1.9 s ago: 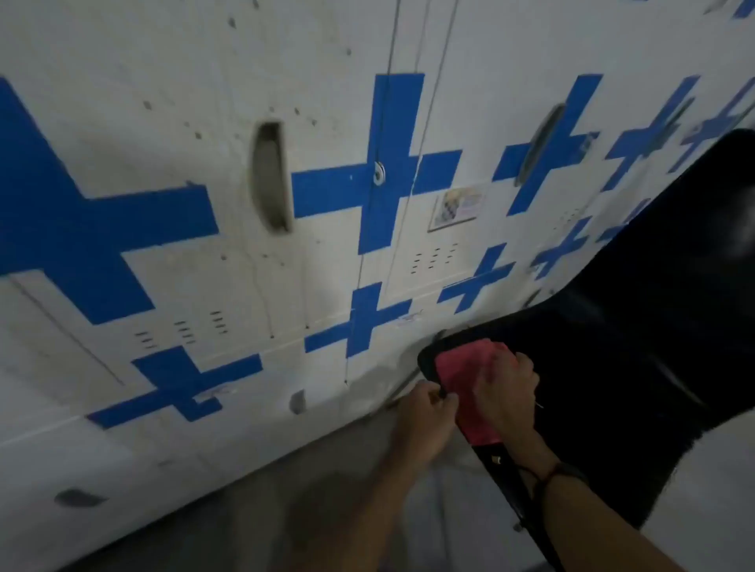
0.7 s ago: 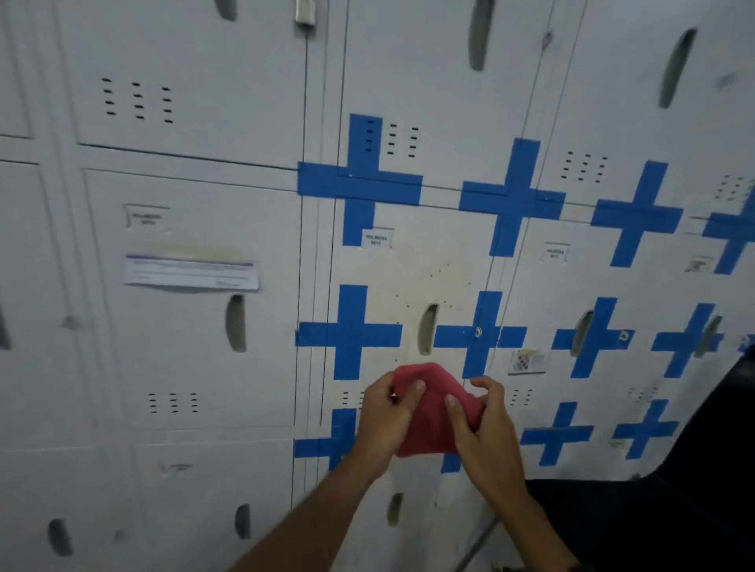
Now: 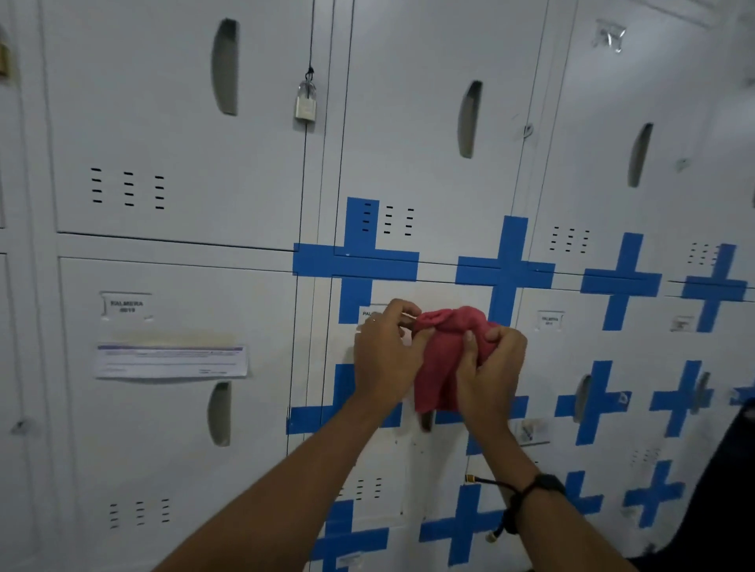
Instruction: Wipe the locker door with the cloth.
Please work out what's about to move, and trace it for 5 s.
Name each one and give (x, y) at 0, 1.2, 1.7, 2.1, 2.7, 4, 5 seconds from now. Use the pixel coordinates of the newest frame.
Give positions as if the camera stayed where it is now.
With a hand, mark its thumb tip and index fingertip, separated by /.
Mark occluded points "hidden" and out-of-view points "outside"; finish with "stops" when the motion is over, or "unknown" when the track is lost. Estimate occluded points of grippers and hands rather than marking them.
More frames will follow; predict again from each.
pink cloth: (447, 351) (421, 332) (446, 324) (409, 306) (418, 311) (368, 346) (389, 379)
left hand: (431, 326)/(420, 315) (357, 319)/(346, 268) (356, 319)/(345, 268) (357, 323)/(345, 269) (362, 326)/(346, 268) (363, 333)/(335, 268) (362, 327)/(334, 266)
right hand: (475, 333)/(485, 338) (387, 317)/(423, 296) (414, 301)/(467, 291) (372, 311)/(400, 271) (388, 311)/(420, 276) (330, 369)/(318, 340) (357, 376)/(392, 347)

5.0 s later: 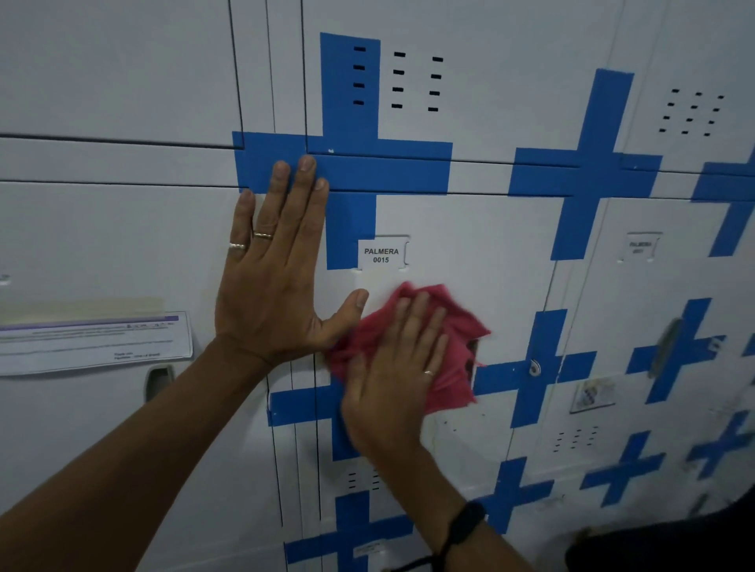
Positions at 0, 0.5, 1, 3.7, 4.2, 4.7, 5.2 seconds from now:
pink cloth: (410, 348) (486, 321) (484, 358) hidden (495, 337) (477, 410) (517, 278)
right hand: (363, 344)/(413, 301) (458, 315)/(510, 289) (459, 346)/(514, 327) unknown

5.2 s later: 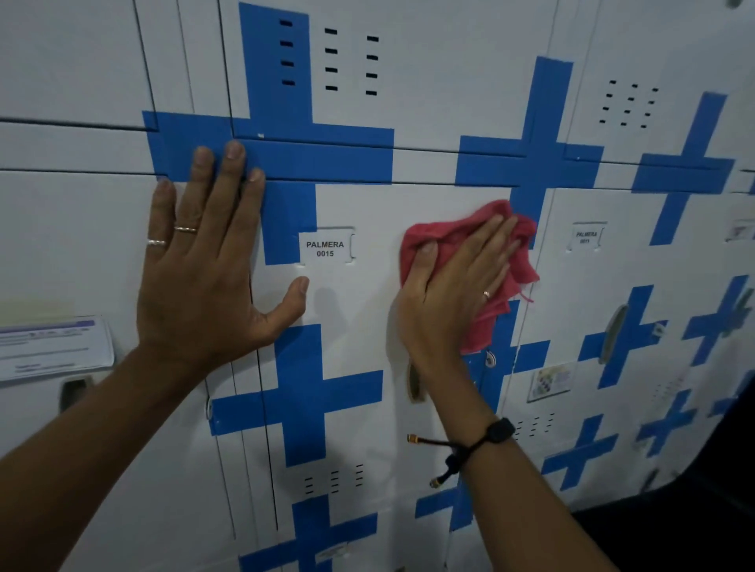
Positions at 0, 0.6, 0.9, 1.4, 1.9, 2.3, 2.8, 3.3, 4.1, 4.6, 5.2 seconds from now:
pink cloth: (467, 269) (462, 314) (464, 239) (397, 415) (340, 345) (333, 421) (410, 482) (422, 382) (417, 427) (411, 410) (434, 403)
left hand: (303, 267)/(243, 163) (303, 267)/(244, 163) (304, 265)/(242, 162) (300, 262)/(240, 163) (295, 263)/(241, 163) (295, 261)/(241, 164) stops
right hand: (435, 240)/(503, 226) (428, 288)/(492, 270) (431, 216)/(495, 193) (363, 404)/(412, 380) (293, 345)/(340, 298) (343, 395)/(387, 356) (415, 420)/(438, 420) (409, 382)/(421, 363) (403, 411)/(424, 385) (393, 410)/(425, 394) (433, 406)/(431, 368)

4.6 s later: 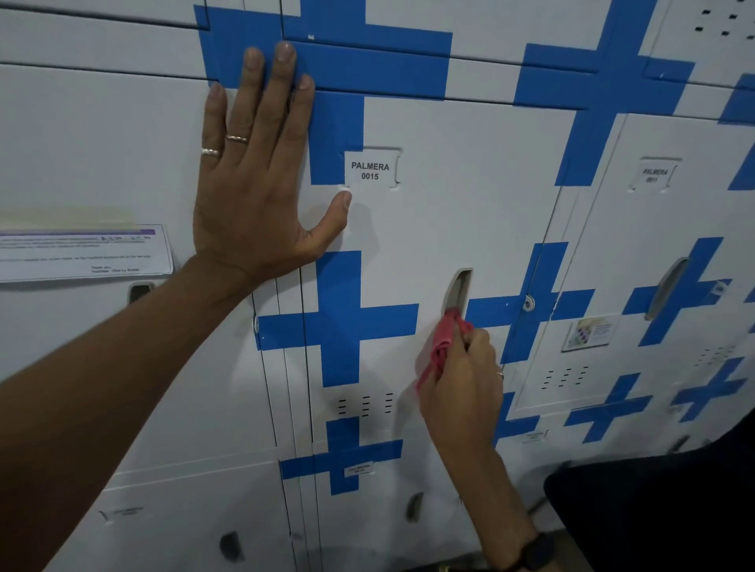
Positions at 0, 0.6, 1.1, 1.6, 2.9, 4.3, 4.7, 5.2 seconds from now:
pink cloth: (444, 346) (468, 339) (451, 339) (460, 324) (457, 320) (431, 339) (435, 338) (433, 346)
right hand: (426, 344)/(459, 332) (467, 342)/(468, 306) (438, 337)/(462, 306) (463, 288)/(485, 273) (444, 312)/(458, 302) (443, 308)/(454, 299) (440, 324)/(453, 318) (431, 324)/(455, 301)

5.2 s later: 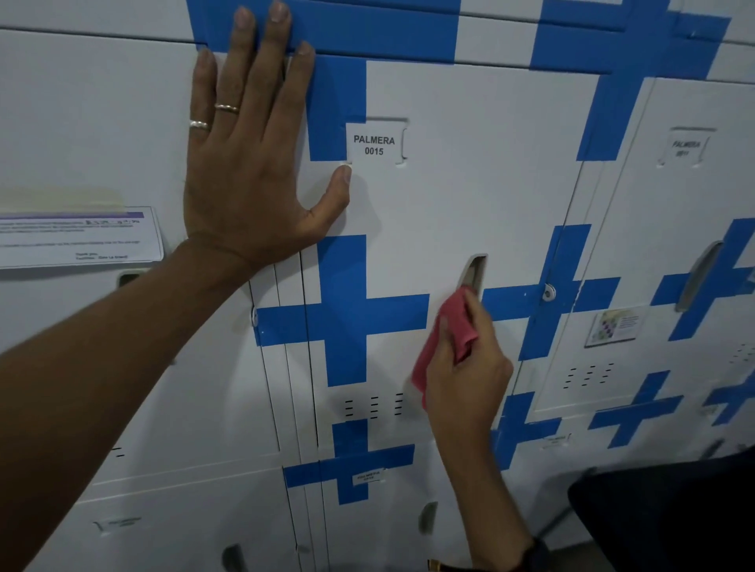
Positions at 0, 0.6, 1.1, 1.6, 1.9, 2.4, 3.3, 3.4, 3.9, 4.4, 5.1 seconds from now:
pink cloth: (446, 340) (454, 349) (460, 347) (464, 348) (467, 334) (479, 318) (504, 309) (502, 282) (453, 349) (490, 283) (463, 328)
right hand: (443, 315)/(469, 291) (453, 328)/(464, 309) (460, 320)/(466, 307) (476, 299)/(483, 287) (476, 281)/(505, 275) (485, 264)/(515, 255) (537, 245)/(547, 249) (524, 234)/(537, 235) (449, 343)/(464, 321) (503, 249)/(514, 229) (472, 293)/(481, 274)

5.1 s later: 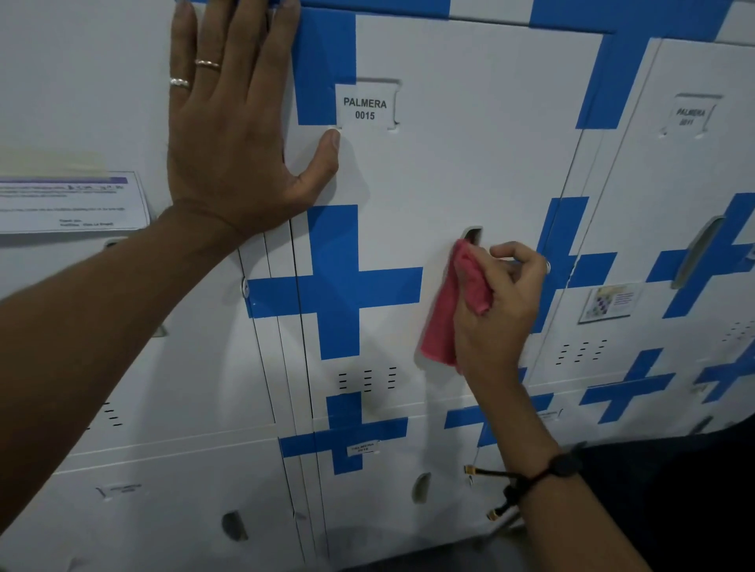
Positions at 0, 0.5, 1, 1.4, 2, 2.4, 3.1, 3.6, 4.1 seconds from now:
pink cloth: (455, 302) (447, 334) (482, 344) (452, 320) (446, 351) (444, 358) (469, 382) (470, 363) (481, 343)
left hand: (329, 110)/outside (325, 110)/outside (328, 110)/outside (327, 109)/outside (326, 110)/outside (326, 110)/outside (328, 113)/(252, 6) (349, 131)/outside (352, 134)/outside
right hand: (465, 266)/(475, 247) (444, 333)/(472, 290) (467, 326)/(461, 299) (468, 280)/(483, 253) (460, 302)/(461, 282) (448, 316)/(455, 286) (469, 340)/(466, 325) (475, 327)/(485, 294) (496, 307)/(508, 298)

